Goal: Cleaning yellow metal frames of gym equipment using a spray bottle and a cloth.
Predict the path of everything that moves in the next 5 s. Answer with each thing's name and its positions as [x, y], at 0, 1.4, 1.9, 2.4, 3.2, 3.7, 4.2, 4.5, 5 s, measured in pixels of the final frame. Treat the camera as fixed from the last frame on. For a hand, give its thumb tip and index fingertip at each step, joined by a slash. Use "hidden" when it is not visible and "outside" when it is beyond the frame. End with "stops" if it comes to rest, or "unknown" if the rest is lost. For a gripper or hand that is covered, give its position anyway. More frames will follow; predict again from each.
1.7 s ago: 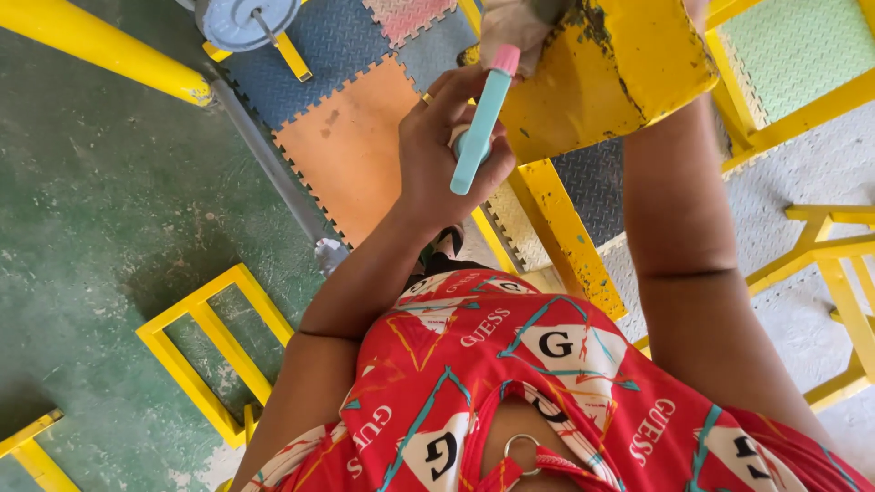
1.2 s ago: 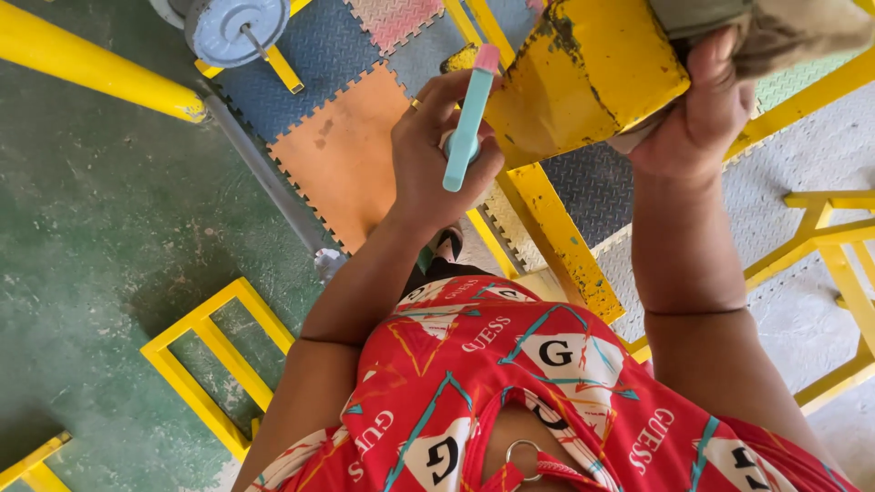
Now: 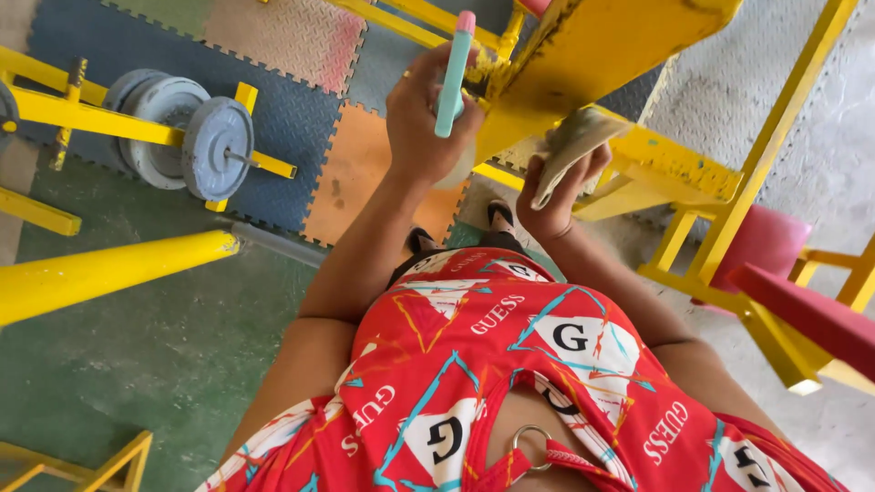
spray bottle with teal and pink nozzle: [451, 109] [452, 179] [471, 191] [466, 169] [457, 155] [440, 128] [417, 139] stops
beige cleaning cloth: [574, 145] [520, 170] [551, 174] [534, 139] [524, 142] [537, 154] [533, 141] [499, 153] [508, 146]
left hand: [468, 105]/[465, 54] [464, 181]/[464, 146] [480, 201]/[491, 171] [487, 169]/[484, 132] [474, 158]/[485, 123] [451, 136]/[473, 108] [436, 133]/[453, 114] [431, 136]/[452, 120] [434, 133]/[455, 110]
right hand: [543, 160]/[584, 129] [512, 176]/[517, 146] [541, 179]/[535, 162] [520, 155]/[519, 130] [529, 146]/[549, 124] [500, 141]/[522, 137] [512, 141]/[553, 142] [489, 152]/[516, 148] [494, 147]/[516, 144]

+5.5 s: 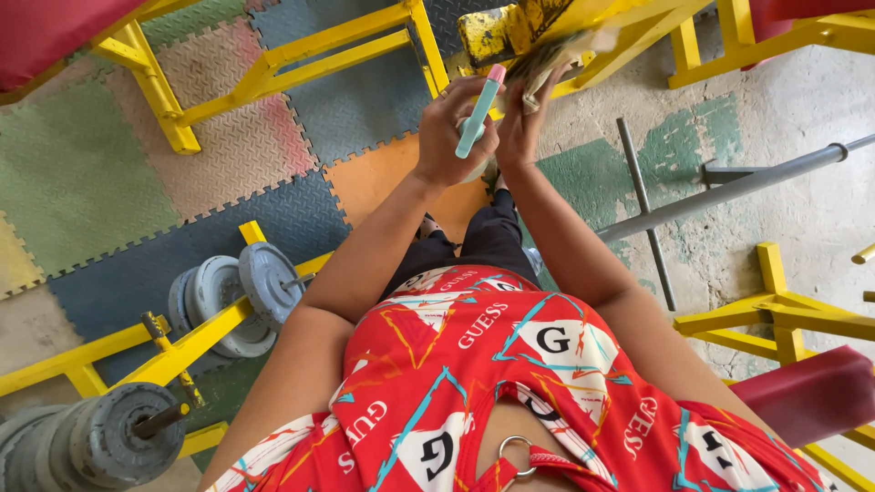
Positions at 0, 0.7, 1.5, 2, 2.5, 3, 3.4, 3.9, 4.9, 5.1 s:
spray bottle with teal and pink nozzle: [472, 133] [522, 115] [606, 80] [671, 57] [685, 53] [625, 99] [608, 100] [608, 92] [598, 92] [595, 89]
beige cleaning cloth: [550, 64] [654, 29] outside outside outside outside [625, 1] outside outside outside
left hand: [489, 123]/[496, 84] [536, 114]/[551, 74] [619, 83]/[638, 41] [688, 51]/[701, 2] [701, 42]/outside [635, 86]/[636, 46] [618, 86]/[611, 43] [623, 83]/[627, 40] [613, 80]/[624, 40] [610, 83]/[624, 40]
right hand: [523, 81]/[559, 55] [650, 42]/[665, 31] outside outside outside [704, 16]/outside [622, 30]/outside outside [557, 2]/outside outside

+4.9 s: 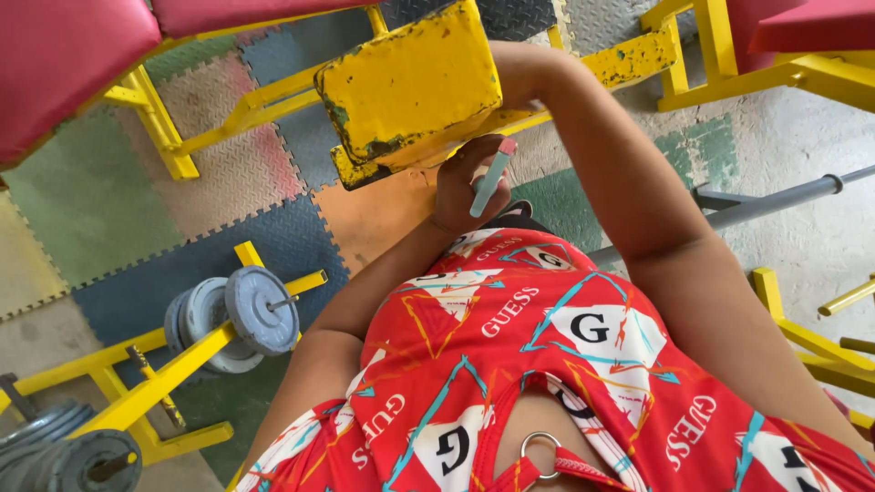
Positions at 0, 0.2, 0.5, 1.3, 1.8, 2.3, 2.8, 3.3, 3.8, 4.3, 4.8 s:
spray bottle with teal and pink nozzle: [485, 186] [482, 184] [478, 181] [499, 189] [542, 181] [590, 155] [614, 145] [636, 141] [621, 136] [614, 133] [604, 145]
beige cleaning cloth: [544, 38] [546, 39] [540, 54] [500, 89] [509, 100] [622, 51] [624, 66] [616, 58] [602, 4] [590, 41] [568, 59]
left hand: [501, 174]/[505, 141] [500, 175]/[504, 143] [493, 171]/[493, 137] [508, 173]/[484, 149] [550, 164]/[526, 141] [602, 138]/[582, 113] [629, 128]/[614, 99] [649, 125]/[636, 92] [634, 124]/[617, 90] [618, 121]/[615, 87] [609, 135]/[615, 100]
right hand: [456, 93]/[442, 85] [556, 56]/[566, 50] [546, 71]/[555, 49] [500, 122]/[478, 112] [531, 115]/[505, 107] [632, 74]/[615, 53] [623, 77]/[625, 37] [614, 84]/[614, 54] [616, 8]/[609, 20] [627, 6]/[602, 21] [587, 56]/[588, 69]

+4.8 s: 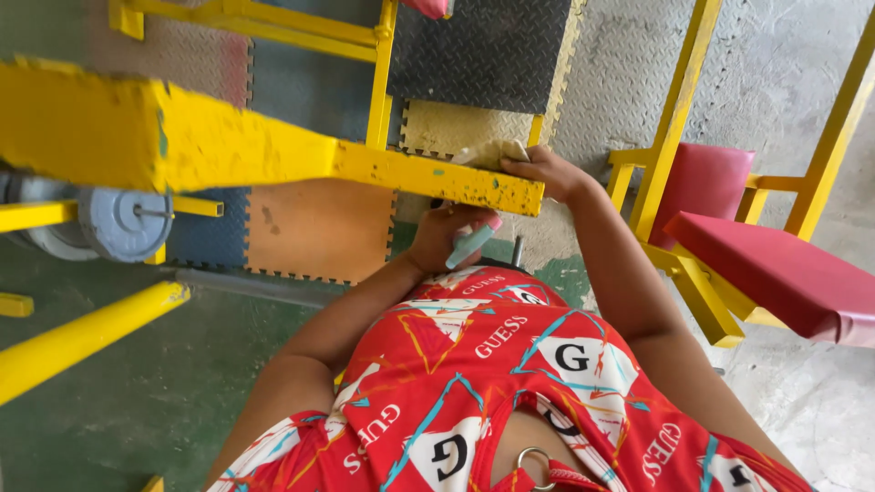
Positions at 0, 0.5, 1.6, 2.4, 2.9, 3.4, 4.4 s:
spray bottle with teal and pink nozzle: [466, 246] [464, 235] [484, 241] [494, 240] [425, 223] [466, 231] [457, 239]
beige cleaning cloth: [492, 154] [489, 149] [500, 143] [468, 197] [371, 181] [519, 141] [471, 170]
left hand: [477, 239]/[490, 215] [477, 236]/[490, 210] [491, 226]/[491, 202] [503, 228]/[487, 202] [434, 207]/[409, 186] [480, 218]/[463, 191] [468, 227]/[448, 206]
right hand: [506, 162]/[505, 172] [495, 164]/[506, 170] [500, 155]/[493, 161] [506, 211]/[476, 185] [408, 185]/[373, 162] [519, 155]/[505, 161] [491, 212]/[466, 193]

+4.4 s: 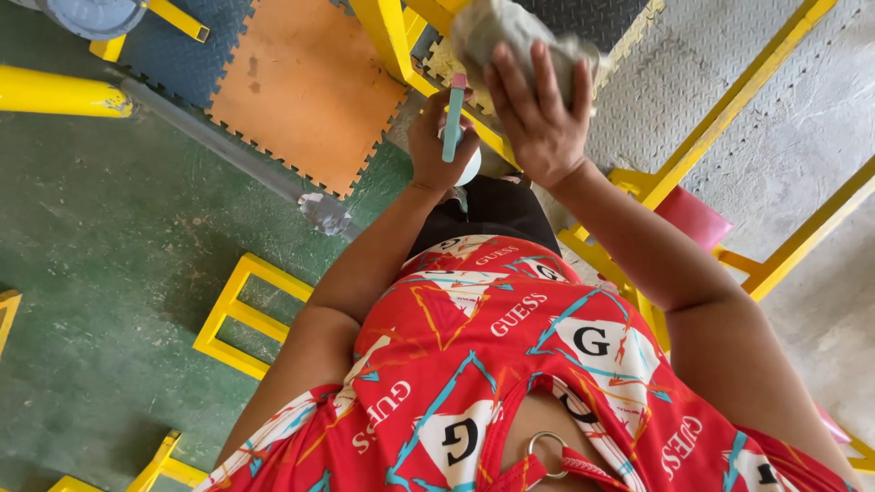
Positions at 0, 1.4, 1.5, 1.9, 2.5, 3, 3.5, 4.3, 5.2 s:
spray bottle with teal and pink nozzle: [455, 137] [423, 125] [422, 118] [422, 128] [426, 96] [421, 67] [347, 39] outside outside
beige cleaning cloth: [513, 44] outside outside [494, 54] [454, 8] outside outside outside outside
left hand: [471, 130]/[463, 93] [437, 111]/[419, 75] [437, 108]/[419, 69] [438, 114]/[420, 74] [436, 81]/[416, 38] [433, 58]/[407, 10] [362, 27]/outside outside outside
right hand: [510, 106]/[495, 68] [421, 44]/outside [423, 43]/outside [504, 78]/[474, 22] [496, 48]/outside outside outside outside outside

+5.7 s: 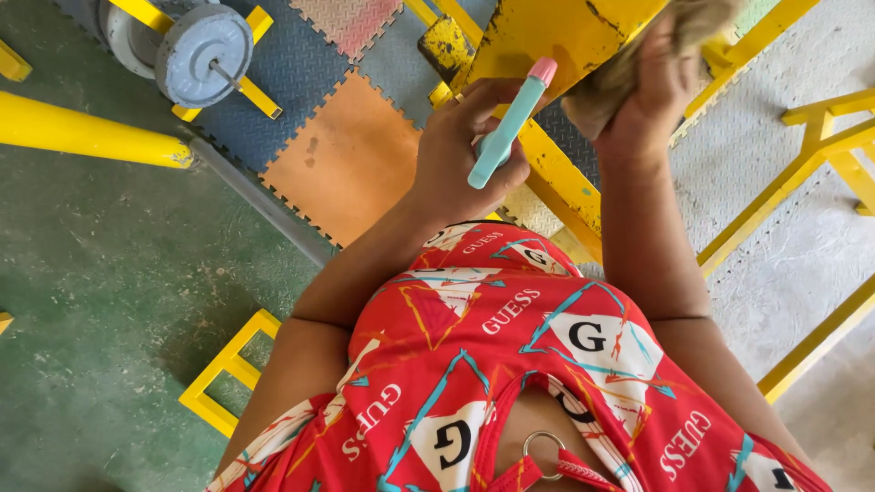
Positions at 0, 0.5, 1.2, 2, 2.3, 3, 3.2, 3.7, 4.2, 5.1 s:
spray bottle with teal and pink nozzle: [498, 145] [488, 145] [431, 134] [400, 167] [395, 172] [437, 146] [447, 143] [460, 139] [444, 140] [402, 14]
beige cleaning cloth: [636, 71] [638, 59] [642, 132] [546, 111] [523, 105] [577, 124] [621, 94] [467, 26] outside [570, 203]
left hand: [513, 149]/[530, 91] [506, 143]/[522, 94] [456, 129]/[459, 71] [423, 169]/[428, 120] [423, 173]/[428, 126] [467, 148]/[476, 97] [472, 144]/[484, 100] [489, 142]/[493, 90] [471, 128]/[469, 81] [426, 35]/outside
right hand: [662, 26]/[653, 0] [655, 4]/[623, 25] [621, 101]/[637, 82] unknown

